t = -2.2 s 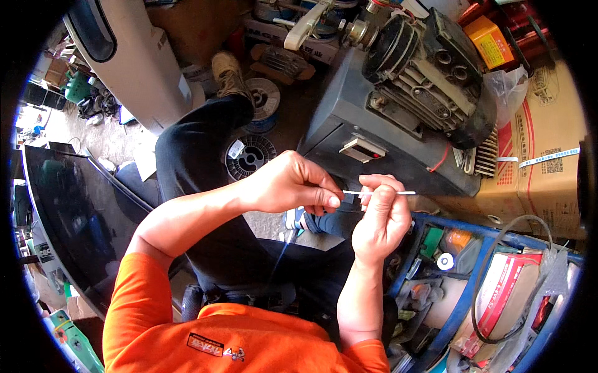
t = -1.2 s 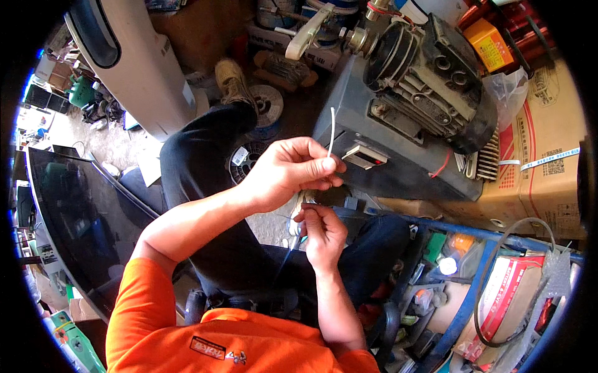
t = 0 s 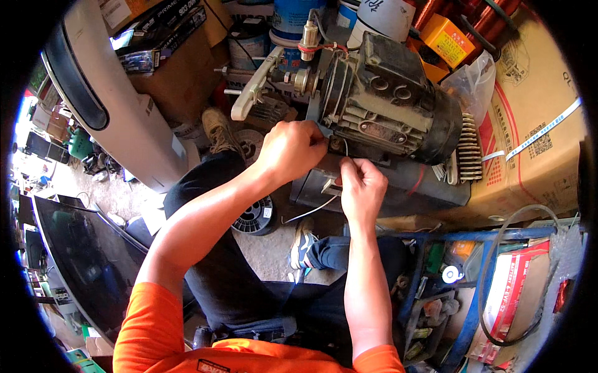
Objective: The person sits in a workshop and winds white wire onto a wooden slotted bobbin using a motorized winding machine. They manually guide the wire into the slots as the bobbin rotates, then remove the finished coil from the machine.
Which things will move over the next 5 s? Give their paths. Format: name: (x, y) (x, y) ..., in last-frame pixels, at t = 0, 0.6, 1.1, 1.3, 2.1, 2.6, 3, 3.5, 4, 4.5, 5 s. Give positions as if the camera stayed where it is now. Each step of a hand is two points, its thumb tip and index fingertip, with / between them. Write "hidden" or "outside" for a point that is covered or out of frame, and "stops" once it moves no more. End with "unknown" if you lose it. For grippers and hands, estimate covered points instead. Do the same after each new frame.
cream ribbed winding mold half: (469, 147) (469, 147) (462, 130) (460, 128) (479, 117) (488, 260) (381, 296) (336, 323) (331, 327) (325, 300) (328, 312)
cream ribbed winding mold half: hidden hidden hidden hidden hidden (465, 291) (385, 321) (350, 346) (345, 353) (369, 317) (385, 299)
loose white bar with bolts: (452, 166) (452, 166) (452, 166) (452, 166) (450, 126) (474, 210) (410, 232) (361, 292) (361, 299) (352, 257) (360, 280)
left hand: (321, 146)/(314, 141) (316, 160)/(305, 141) (331, 186)/(334, 162) (402, 226)/(412, 198) (459, 154)/(447, 141) (433, 248)/(441, 226) (352, 283)/(381, 245) (317, 310)/(357, 284) (307, 332)/(357, 292) (319, 304)/(342, 256) (321, 316)/(346, 272)
right hand: (346, 161)/(344, 168) (464, 165)/(474, 163) (456, 141)/(473, 145) (454, 140)/(472, 143) (475, 132)/(488, 137) (459, 285)/(482, 252) (373, 325)/(381, 283) (369, 316)/(319, 325) (362, 315)/(313, 343) (407, 306)/(367, 283) (364, 319)/(397, 268)

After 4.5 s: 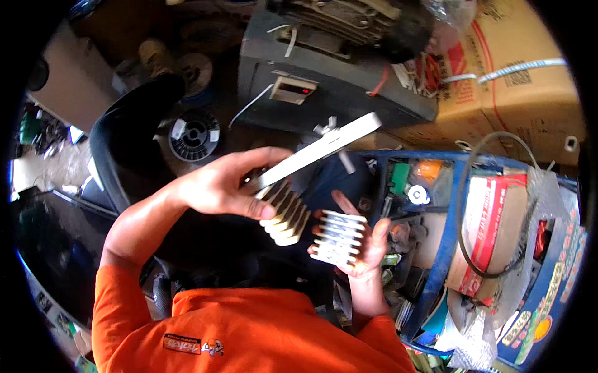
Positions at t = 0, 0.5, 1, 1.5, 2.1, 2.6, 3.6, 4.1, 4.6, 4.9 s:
cream ribbed winding mold half: (284, 214) (290, 232) (262, 215) (118, 20) (167, 12) (164, 10) (179, 7) (177, 7) (184, 6) (183, 8)
cream ribbed winding mold half: (338, 239) (356, 215) (333, 159) hidden outside outside outside outside outside outside
loose white bar with bolts: (313, 153) (328, 187) (270, 136) outside outside outside outside outside outside outside
left hand: (278, 220)/(300, 160) (283, 239)/(306, 181) (256, 208)/(275, 150) (89, 13)/(108, 1) outside outside outside outside outside outside
right hand: (381, 224)/(331, 198) (334, 240)/(365, 178) (317, 141)/(334, 97) outside (197, 3)/outside (202, 5)/outside (295, 130)/(295, 121) (305, 172)/(312, 163) (286, 172)/(291, 161) outside

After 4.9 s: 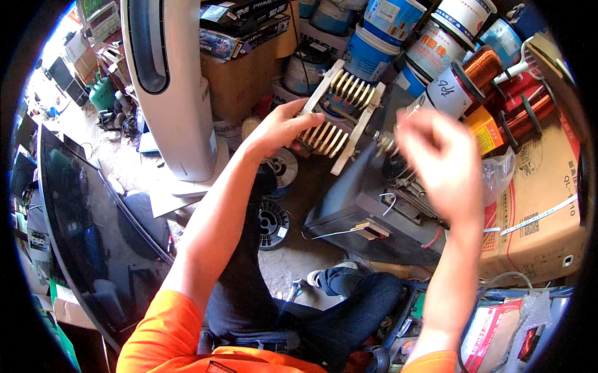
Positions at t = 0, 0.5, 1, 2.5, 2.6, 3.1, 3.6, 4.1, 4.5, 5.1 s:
cream ribbed winding mold half: (324, 138) (332, 141) (333, 140) (337, 144) (336, 143) (336, 144) (337, 144) (337, 143) (332, 141) (332, 140)
loose white bar with bolts: (318, 96) (323, 100) (325, 97) (327, 98) (327, 98) (328, 98) (328, 99) (324, 106) stops
left hand: (321, 116)/(319, 108) (329, 120)/(325, 107) (331, 120)/(326, 107) (335, 123)/(331, 111) (335, 124)/(329, 108) (335, 126)/(326, 108) (335, 126)/(326, 108) (318, 131)/(321, 127) (337, 133)/(333, 126) (337, 133)/(333, 128)
right hand: (396, 138)/(396, 127) (355, 99)/(367, 85) (363, 94)/(369, 86) (363, 94)/(371, 84) (362, 94)/(371, 85) (359, 96)/(372, 85) stops

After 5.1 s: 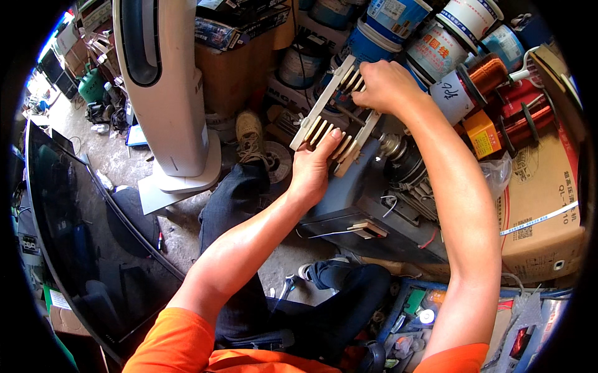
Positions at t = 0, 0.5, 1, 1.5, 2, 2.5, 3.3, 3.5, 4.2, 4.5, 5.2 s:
left hand: (336, 132)/(331, 126) (336, 133)/(330, 124) (338, 132)/(332, 124) (340, 133)/(335, 123) (337, 132)/(332, 124) (339, 134)/(334, 124) (336, 132)/(336, 125) (342, 146)/(339, 154) (336, 116)/(323, 111) (334, 115)/(324, 108) (311, 93)/(318, 88)
right hand: (359, 95)/(372, 82) (360, 94)/(372, 82) (362, 95)/(374, 82) (361, 94)/(370, 79) (360, 95)/(369, 80) (363, 95)/(367, 81) (356, 96)/(368, 78) (366, 90)/(381, 79) (397, 151)/(408, 155) (396, 150)/(407, 158) (395, 173)/(408, 162)

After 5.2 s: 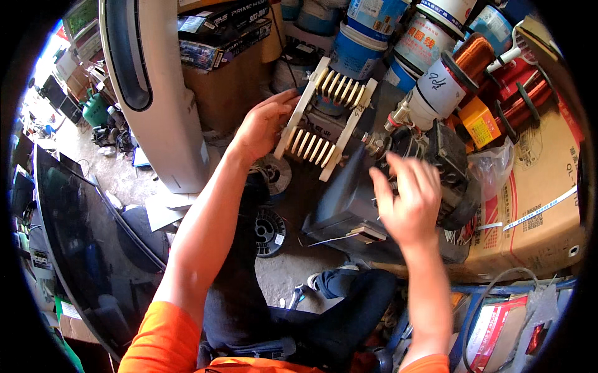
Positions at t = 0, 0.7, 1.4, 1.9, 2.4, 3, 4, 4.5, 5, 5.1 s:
cream ribbed winding mold half: (310, 148) (288, 138) (293, 142) (320, 146) (323, 145) (315, 139) (298, 141) (294, 140) (289, 143) (296, 140)
cream ribbed winding mold half: (342, 89) (324, 82) (328, 84) (350, 90) (351, 91) (351, 92) (333, 87) (329, 85) (321, 83) (321, 80)
loose white bar with bolts: (302, 107) (285, 97) (291, 98) (313, 106) (315, 104) (317, 104) (298, 99) (290, 98) (281, 100) (284, 98)
winding machine crossbar arm: (349, 130) (328, 122) (333, 123) (356, 131) (349, 153) (367, 112) (348, 116) (334, 125) (329, 123) (331, 120)
small steel wrench: hidden hidden hidden (497, 215) (329, 118) (309, 119) (317, 130) hidden hidden hidden
left hand: (290, 102)/(300, 96) (282, 97)/(292, 102) (295, 104)/(298, 108) (305, 96)/(316, 107) (309, 95)/(319, 113) (308, 94)/(316, 113) (297, 96)/(301, 108) (287, 102)/(289, 107) (296, 89)/(298, 87) (298, 89)/(302, 84)
right hand: (379, 173)/(392, 160) (369, 295)/(370, 294) (457, 225)/(460, 228) (490, 224)/(489, 225) (346, 126)/(345, 118) (313, 129)/(315, 121) (337, 155)/(342, 144) (469, 225)/(470, 221) (474, 236)/(476, 232) (446, 241)/(447, 239)

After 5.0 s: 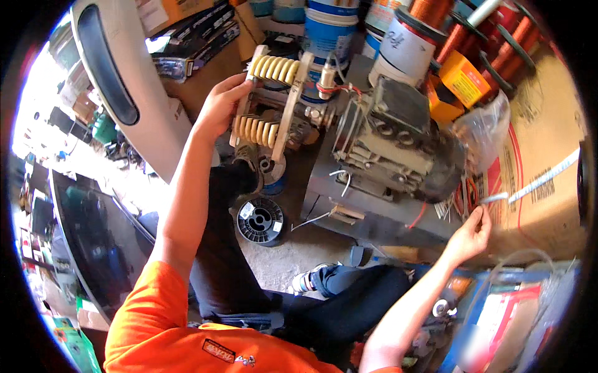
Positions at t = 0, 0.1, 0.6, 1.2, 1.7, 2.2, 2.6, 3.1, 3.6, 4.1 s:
white sleeved wire: (347, 185) (347, 185) (345, 196) (291, 174) (252, 153) (245, 138) (248, 136) stops
cream ribbed winding mold half: (257, 131) (263, 127) (270, 117) (271, 128) (265, 130) stops
cream ribbed winding mold half: (277, 69) (276, 67) (284, 87) (285, 73) stops
loose white bar with bolts: (246, 93) (248, 91) (253, 104) (258, 99) stops
left hand: (249, 81)/(257, 78) (251, 80)/(259, 74) (232, 103)/(246, 101) (237, 125)/(241, 110) (239, 123)/(239, 119) (261, 59)/(264, 55) (258, 54)/(260, 50) (262, 51)/(264, 47) (252, 75)/(255, 70) (258, 67)/(261, 64)
right hand: (476, 211)/(479, 206) (435, 217)/(438, 215) (350, 192)/(355, 198) (300, 176)/(306, 180) (260, 153)/(265, 157) (252, 147)/(250, 151) (252, 144)/(254, 146) (256, 145)/(256, 148) stops

